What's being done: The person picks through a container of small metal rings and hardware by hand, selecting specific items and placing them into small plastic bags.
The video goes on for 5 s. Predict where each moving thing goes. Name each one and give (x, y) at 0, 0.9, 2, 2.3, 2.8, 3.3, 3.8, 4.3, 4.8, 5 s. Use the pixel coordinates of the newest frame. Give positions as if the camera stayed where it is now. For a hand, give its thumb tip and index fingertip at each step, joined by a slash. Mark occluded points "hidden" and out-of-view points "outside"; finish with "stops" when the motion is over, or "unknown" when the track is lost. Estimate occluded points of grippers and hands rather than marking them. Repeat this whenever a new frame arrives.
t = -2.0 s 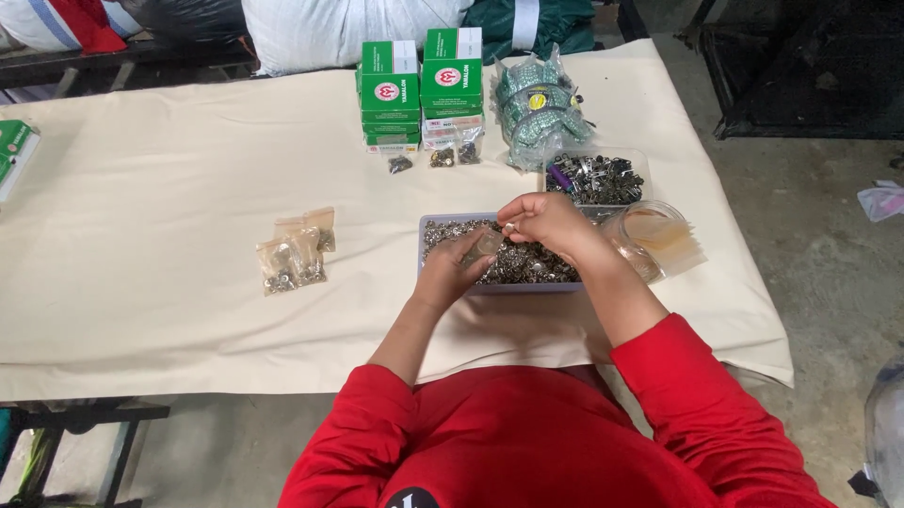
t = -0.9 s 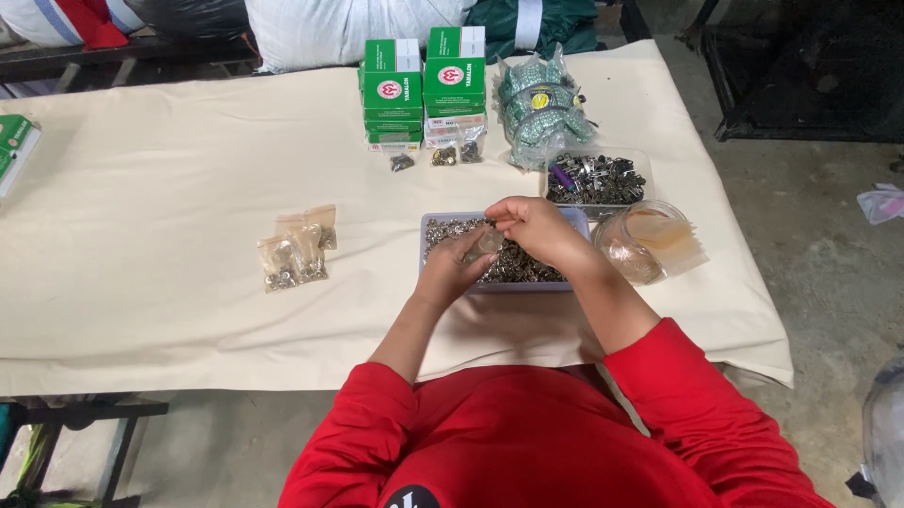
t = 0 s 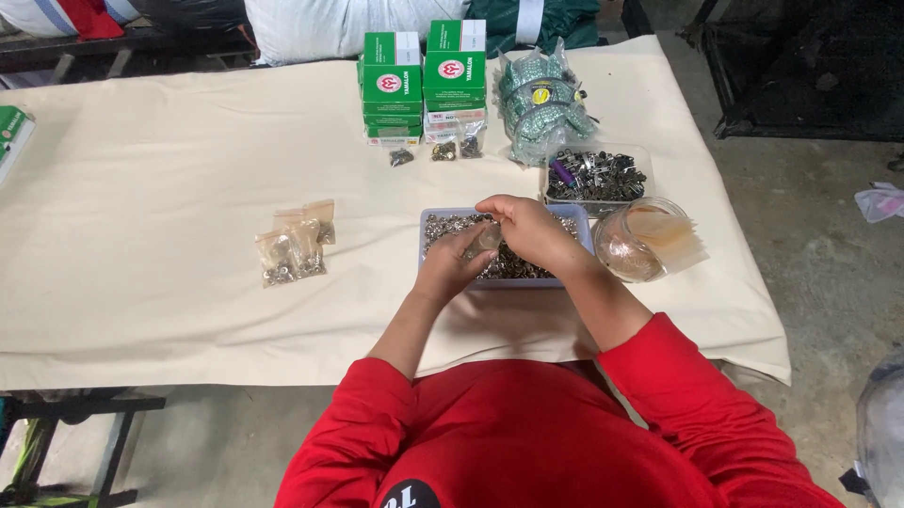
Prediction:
small clear plastic bag: (486, 238) (503, 237) (286, 262) (282, 263) stops
small clear plastic bag: hidden hidden hidden hidden (654, 233) (659, 217) (611, 200) (496, 264) (491, 288) (494, 309)
left hand: (493, 255)/(487, 224) (510, 264)/(504, 229) (275, 296)/(287, 278) (278, 288)/(249, 262) (344, 261)/(315, 231) (483, 304)/(486, 270) (521, 307)/(532, 287) (490, 265)/(506, 253) (510, 287)/(515, 274) (509, 307)/(510, 302)
right hand: (507, 220)/(474, 210) (505, 209)/(498, 209) (640, 270)/(626, 249) (704, 230)/(701, 215) (663, 213)/(661, 213) (685, 228)/(672, 223) (626, 243)/(619, 232) (506, 331)/(502, 313) (512, 290)/(499, 277) (505, 311)/(501, 302)

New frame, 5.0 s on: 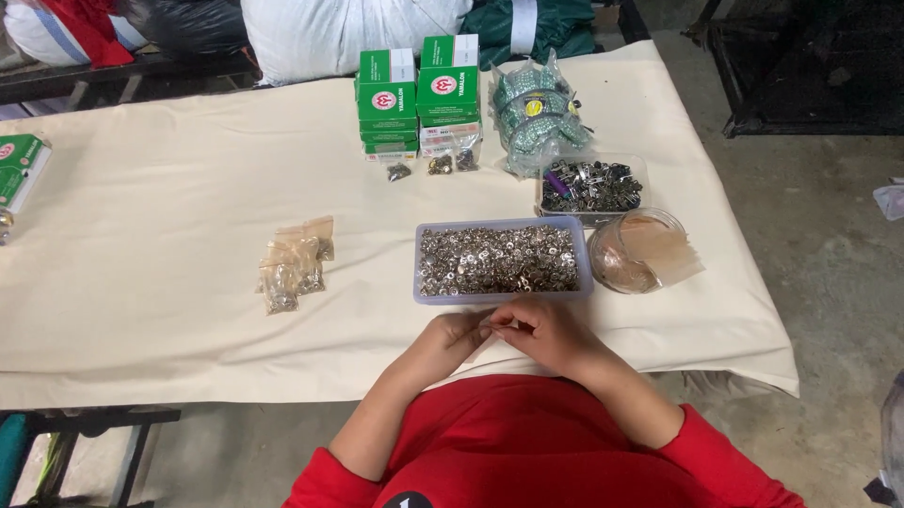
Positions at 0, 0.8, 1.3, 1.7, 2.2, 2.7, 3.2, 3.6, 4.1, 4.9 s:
small clear plastic bag: (484, 329) (466, 375) (457, 393) (480, 362) (465, 390) (435, 260) (459, 242) (467, 247) stops
handful of small metal rings: hidden hidden hidden hidden hidden hidden hidden (510, 266) (521, 245) (496, 235)
left hand: (499, 326)/(501, 320) (481, 329)/(504, 330) (499, 343)/(513, 328) (484, 378)/(509, 366) (491, 392)/(476, 385) (444, 276)/(442, 245) (474, 249)/(457, 216) (478, 257)/(465, 225) (478, 258)/(464, 226) (480, 262)/(472, 230)
right hand: (495, 330)/(491, 321) (496, 350)/(486, 353) (489, 367)/(497, 384) (490, 387)/(469, 372) (492, 392)/(505, 398) (531, 272)/(531, 250) (515, 276)/(511, 261) (515, 268)/(511, 264) (526, 239)/(520, 229) (496, 237)/(490, 226)

